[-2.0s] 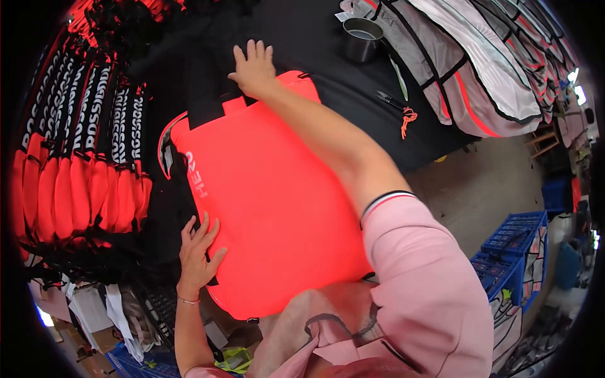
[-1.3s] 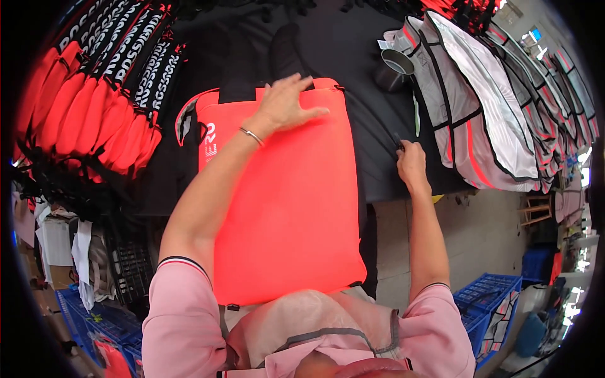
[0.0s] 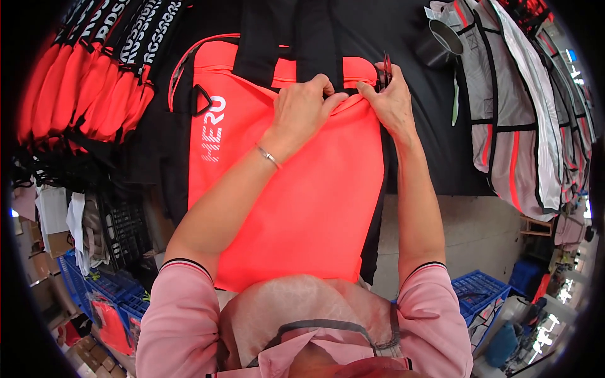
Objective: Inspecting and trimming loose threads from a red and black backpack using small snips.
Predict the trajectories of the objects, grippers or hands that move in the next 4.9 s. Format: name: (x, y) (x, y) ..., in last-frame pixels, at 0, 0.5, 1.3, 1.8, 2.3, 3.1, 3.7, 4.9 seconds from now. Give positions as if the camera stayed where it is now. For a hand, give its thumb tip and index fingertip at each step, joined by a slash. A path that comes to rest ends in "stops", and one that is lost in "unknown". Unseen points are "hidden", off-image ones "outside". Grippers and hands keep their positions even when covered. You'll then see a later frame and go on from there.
red and black backpack: (282, 159) (285, 162) (285, 161) (286, 159) (286, 160) (269, 167) (270, 174) (273, 160)
small thread snips with orange cord: (387, 73) (385, 77) (384, 84) (316, 84) (312, 88) (288, 148) (278, 163) (242, 93)
left hand: (342, 93)/(323, 94) (292, 96)/(287, 90) (303, 87)/(294, 89) (291, 87)/(286, 90) (291, 87)/(286, 89) (212, 100)/(210, 103) (228, 101)/(222, 97) (225, 98)/(222, 94)
right hand: (359, 84)/(380, 69) (361, 88)/(379, 71) (360, 86)/(382, 68) (318, 85)/(327, 74) (314, 88)/(319, 79) (286, 135)/(278, 117) (277, 147)/(277, 135) (240, 95)/(250, 86)

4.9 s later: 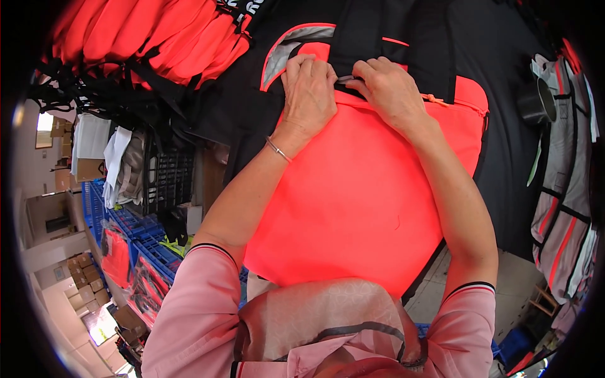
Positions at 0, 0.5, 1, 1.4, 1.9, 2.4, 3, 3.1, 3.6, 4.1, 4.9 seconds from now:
red and black backpack: (364, 161) (363, 162) (363, 162) (364, 160) (350, 168) (344, 171) (337, 166) stops
small thread snips with orange cord: (350, 80) (419, 44) (402, 79) (380, 85) (395, 78) (365, 65) (297, 69) (295, 69) (305, 73) (308, 75) (319, 82)
left hand: (331, 79)/(329, 74) (371, 87)/(373, 79) (360, 77)/(355, 75) (360, 75)/(357, 75) (352, 126)/(351, 127) (274, 79)/(272, 72) (277, 73)/(270, 71) (277, 72)/(270, 71) (278, 71)/(273, 69) (237, 110)/(237, 107) (283, 152)/(284, 137)
right hand: (350, 83)/(363, 76) (420, 46)/(420, 49) (401, 82)/(412, 79) (383, 88)/(393, 82) (394, 85)/(406, 78) (347, 64)/(358, 62) (300, 73)/(312, 62) (298, 72)/(310, 60) (305, 71)/(318, 62) (311, 71)/(323, 65) (300, 86)/(320, 80)

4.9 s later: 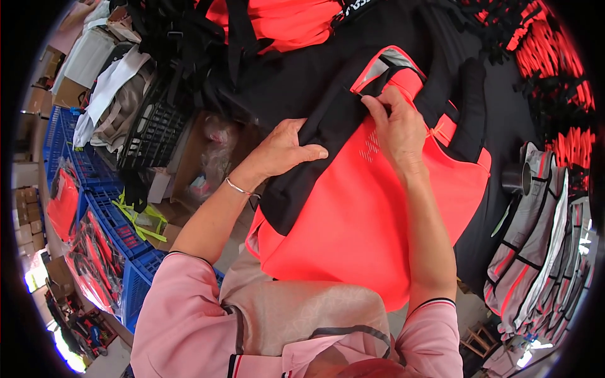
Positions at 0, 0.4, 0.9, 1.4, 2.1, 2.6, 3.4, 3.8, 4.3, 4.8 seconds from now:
red and black backpack: (371, 180) (361, 194) (346, 212) (353, 202) (361, 186) (356, 192) (397, 192) (389, 173) (410, 188) (414, 216)
small thread snips with orange cord: (383, 106) (310, 147) (335, 145) (368, 140) (320, 193) (347, 178) (517, 140) (491, 101) (466, 195) (476, 211)
left hand: (328, 153)/(325, 138) (284, 195)/(293, 167) (282, 232)/(288, 196) (322, 164)/(310, 120) (304, 120)/(309, 115) (269, 176)/(272, 152) (305, 212)/(294, 148) (445, 170)/(457, 147) (487, 70)/(475, 63) (436, 239)/(450, 228)
right hand: (367, 101)/(382, 104) (297, 154)/(295, 121) (326, 155)/(326, 141) (350, 134)/(350, 130) (310, 193)/(303, 168) (320, 181)/(319, 176) (505, 131)/(497, 135) (479, 98)/(479, 99) (459, 187)/(467, 168) (462, 201)/(458, 206)

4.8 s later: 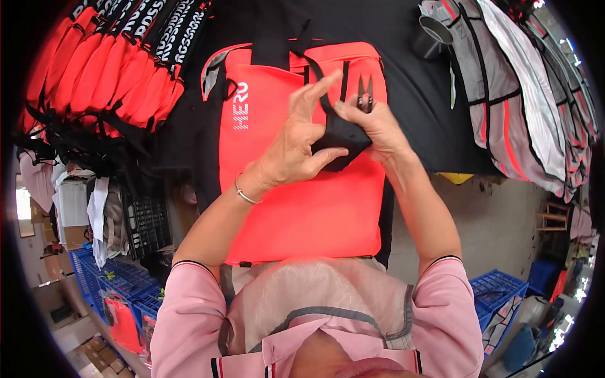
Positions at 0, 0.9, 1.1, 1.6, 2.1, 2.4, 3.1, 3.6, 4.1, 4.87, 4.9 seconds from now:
red and black backpack: (298, 151) (292, 153) (292, 153) (290, 155) (289, 175) (286, 178) (288, 171) stops
small thread snips with orange cord: (365, 97) (361, 163) (361, 164) (362, 166) (342, 202) (337, 194) (340, 179) (344, 207) (340, 203) (344, 207) (344, 207)
left hand: (343, 153)/(345, 133) (336, 172)/(344, 160) (336, 174)/(345, 161) (332, 182)/(341, 168) (301, 253)/(304, 245) (286, 257)/(280, 253) (317, 235)/(302, 226) (316, 220)/(313, 210) stops
right hand: (338, 102)/(344, 109) (363, 166)/(369, 159) (362, 167)/(370, 161) (366, 164)/(370, 160) (327, 212)/(342, 220) (313, 204)/(324, 208) (325, 189)/(335, 193) (343, 214)/(352, 204) (337, 211)/(346, 201) (345, 217)/(353, 205) (345, 217)/(353, 205)

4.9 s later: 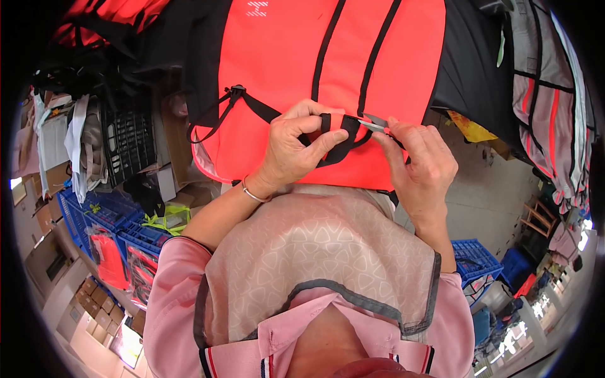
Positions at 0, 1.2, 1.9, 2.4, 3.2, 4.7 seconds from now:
small thread snips with orange cord: (380, 128) (377, 125) (375, 128) (375, 129) (409, 134) (391, 135)
left hand: (341, 137)/(337, 127) (339, 133)/(333, 128) (333, 136)/(330, 130) (331, 140)/(331, 134) (338, 121)/(342, 124) (353, 123)/(353, 121)
right hand: (377, 139)/(393, 127) (376, 132)/(390, 123) (370, 135)/(386, 127) (373, 134)/(382, 128) (373, 129)/(384, 107) (381, 139)/(381, 130)

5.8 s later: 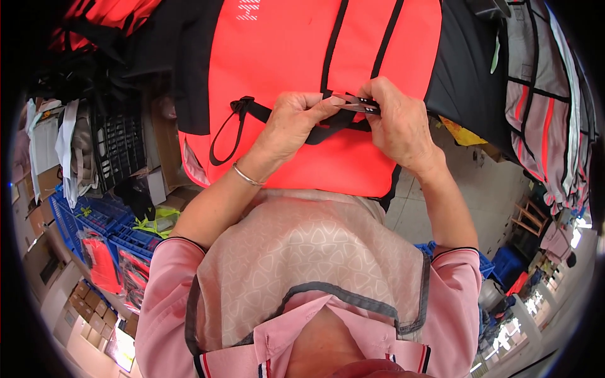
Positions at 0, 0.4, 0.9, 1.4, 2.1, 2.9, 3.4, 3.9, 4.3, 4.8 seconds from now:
small thread snips with orange cord: (362, 105) (348, 169) (376, 132) (377, 143) (378, 139) (386, 143) (353, 163) (391, 151) (382, 148) (413, 164)
left hand: (339, 96)/(346, 107) (334, 112)/(331, 124) (340, 133)/(342, 127) (337, 123)/(340, 127) (334, 118)/(343, 122) (338, 132)/(340, 127) (341, 123)/(341, 122) (343, 141)/(344, 132) (342, 149)/(345, 137) (316, 158)/(315, 159)
right hand: (367, 112)/(367, 99) (346, 169)/(343, 158) (376, 141)/(391, 130) (372, 150)/(386, 136) (370, 146)/(383, 137) (380, 149)/(394, 142) (355, 165)/(367, 159) (381, 158)/(394, 151) (374, 156)/(388, 145) (389, 161)/(399, 143)

